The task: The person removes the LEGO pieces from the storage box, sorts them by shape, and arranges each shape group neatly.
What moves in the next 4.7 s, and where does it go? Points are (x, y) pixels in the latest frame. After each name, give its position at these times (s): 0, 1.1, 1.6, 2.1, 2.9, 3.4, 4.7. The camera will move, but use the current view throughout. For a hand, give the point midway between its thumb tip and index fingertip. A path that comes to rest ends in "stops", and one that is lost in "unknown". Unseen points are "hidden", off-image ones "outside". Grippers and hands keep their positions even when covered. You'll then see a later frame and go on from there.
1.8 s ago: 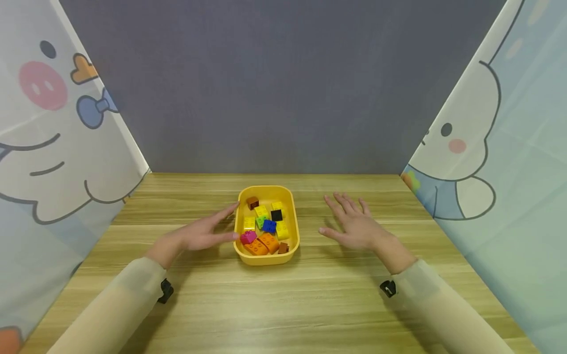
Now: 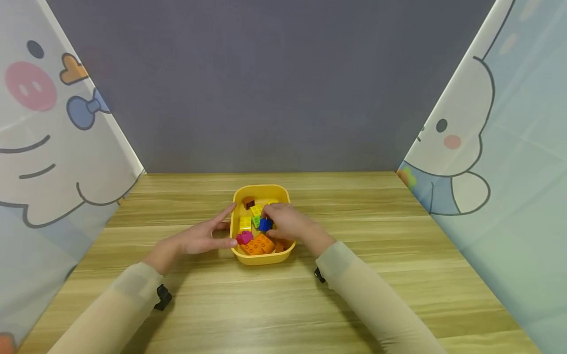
blue square LEGO brick: (266, 225) (286, 201) (309, 196) (305, 208) (302, 209) (302, 209) hidden
right hand: (262, 230) (283, 205) (306, 198) (302, 210) (300, 214) (300, 213) (284, 209)

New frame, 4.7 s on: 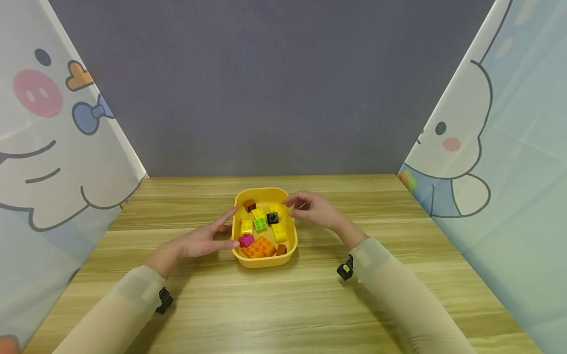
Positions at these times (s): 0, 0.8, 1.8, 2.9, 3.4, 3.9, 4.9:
pink square LEGO brick: (246, 241) (246, 241) (253, 240) (281, 207) (320, 195) (325, 200) (320, 210)
right hand: (285, 211) (246, 237) (252, 246) (275, 212) (318, 197) (324, 203) (319, 213)

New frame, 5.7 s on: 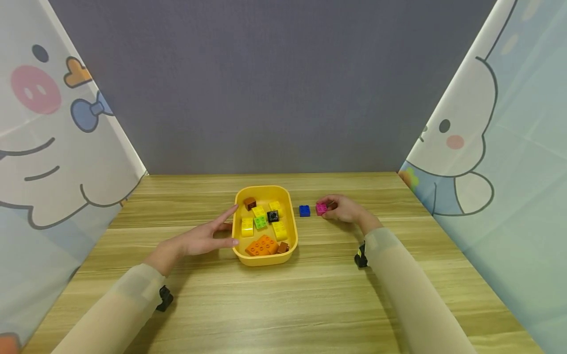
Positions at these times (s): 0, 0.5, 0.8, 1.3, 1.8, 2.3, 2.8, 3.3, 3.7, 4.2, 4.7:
lime green square LEGO brick: (260, 222) (260, 222) (260, 222) (260, 222) (260, 222) (260, 222) (260, 224) (261, 222) (261, 219) (263, 211) (299, 200)
right hand: (320, 212) (326, 201) (319, 195) (281, 201) (257, 212) (256, 222) (257, 227) (257, 226) (257, 223) (258, 216) (295, 203)

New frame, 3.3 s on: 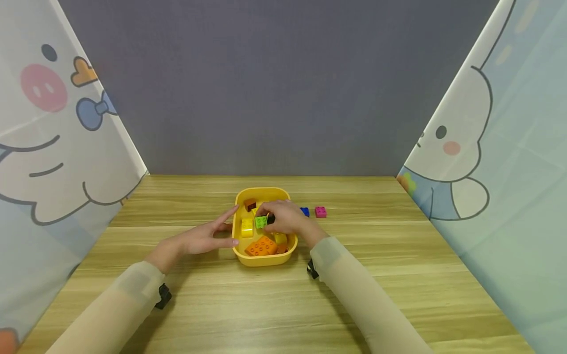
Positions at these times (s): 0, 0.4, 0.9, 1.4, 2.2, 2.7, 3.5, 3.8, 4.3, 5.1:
lime green square LEGO brick: (260, 222) (260, 220) (263, 212) (299, 201) (342, 203) (340, 211) stops
right hand: (257, 226) (256, 224) (258, 216) (295, 204) (343, 205) (341, 212) (339, 212) (339, 214) (338, 214) (311, 196)

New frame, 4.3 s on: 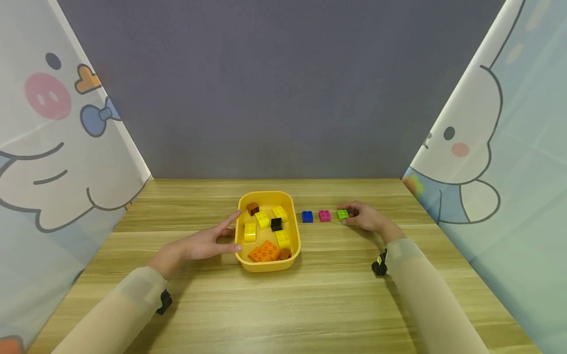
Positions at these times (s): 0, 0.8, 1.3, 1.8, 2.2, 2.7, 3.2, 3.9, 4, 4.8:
right hand: (342, 217) (314, 199) (269, 208) (268, 226) (268, 227) (266, 228) (270, 224) (268, 223) (268, 223) (263, 220)

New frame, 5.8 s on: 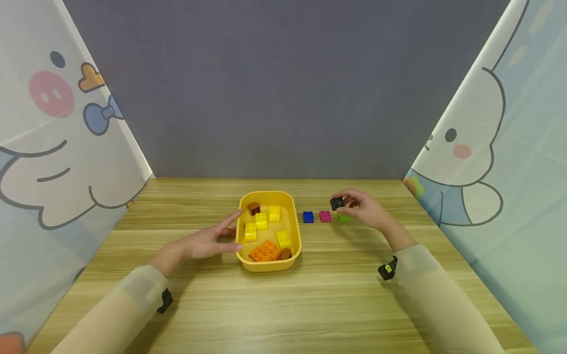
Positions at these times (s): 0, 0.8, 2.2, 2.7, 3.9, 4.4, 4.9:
black square LEGO brick: (337, 204) (363, 215) stops
brown round LEGO piece: (285, 254) (285, 254) (285, 254) (285, 254) (285, 254) (275, 249) (271, 237)
right hand: (336, 205) (366, 217) (365, 212) (329, 210) (267, 250) (270, 254) (264, 244)

